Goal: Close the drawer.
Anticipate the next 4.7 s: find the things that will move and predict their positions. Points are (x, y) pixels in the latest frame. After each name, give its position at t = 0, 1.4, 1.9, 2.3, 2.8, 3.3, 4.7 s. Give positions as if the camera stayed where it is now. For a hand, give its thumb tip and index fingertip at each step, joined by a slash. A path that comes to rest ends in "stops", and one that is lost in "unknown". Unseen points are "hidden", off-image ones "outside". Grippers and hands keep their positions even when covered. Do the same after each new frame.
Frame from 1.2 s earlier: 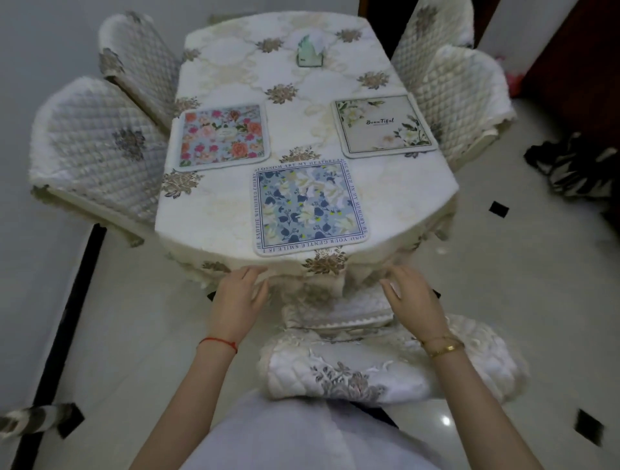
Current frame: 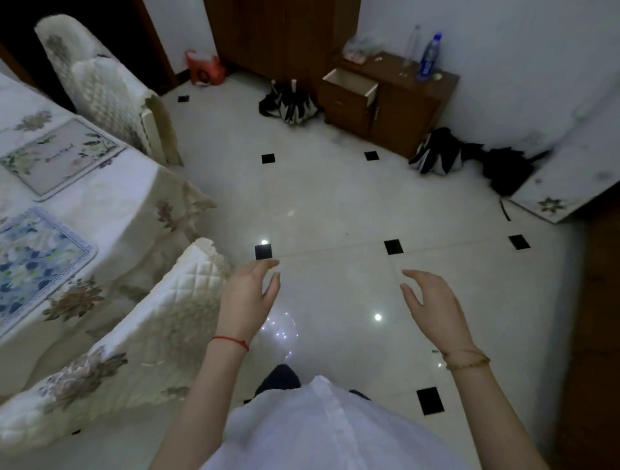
left hand: (275, 275)/(274, 264) (298, 21)/(299, 19) outside outside (333, 25)/(333, 29) (332, 80)/(333, 79) (343, 92)/(345, 89)
right hand: (404, 288)/(405, 274) (363, 30)/(364, 29) (352, 17)/(354, 18) (355, 13)/(357, 13) (361, 44)/(363, 43) (349, 89)/(354, 90) (351, 94)/(353, 92)

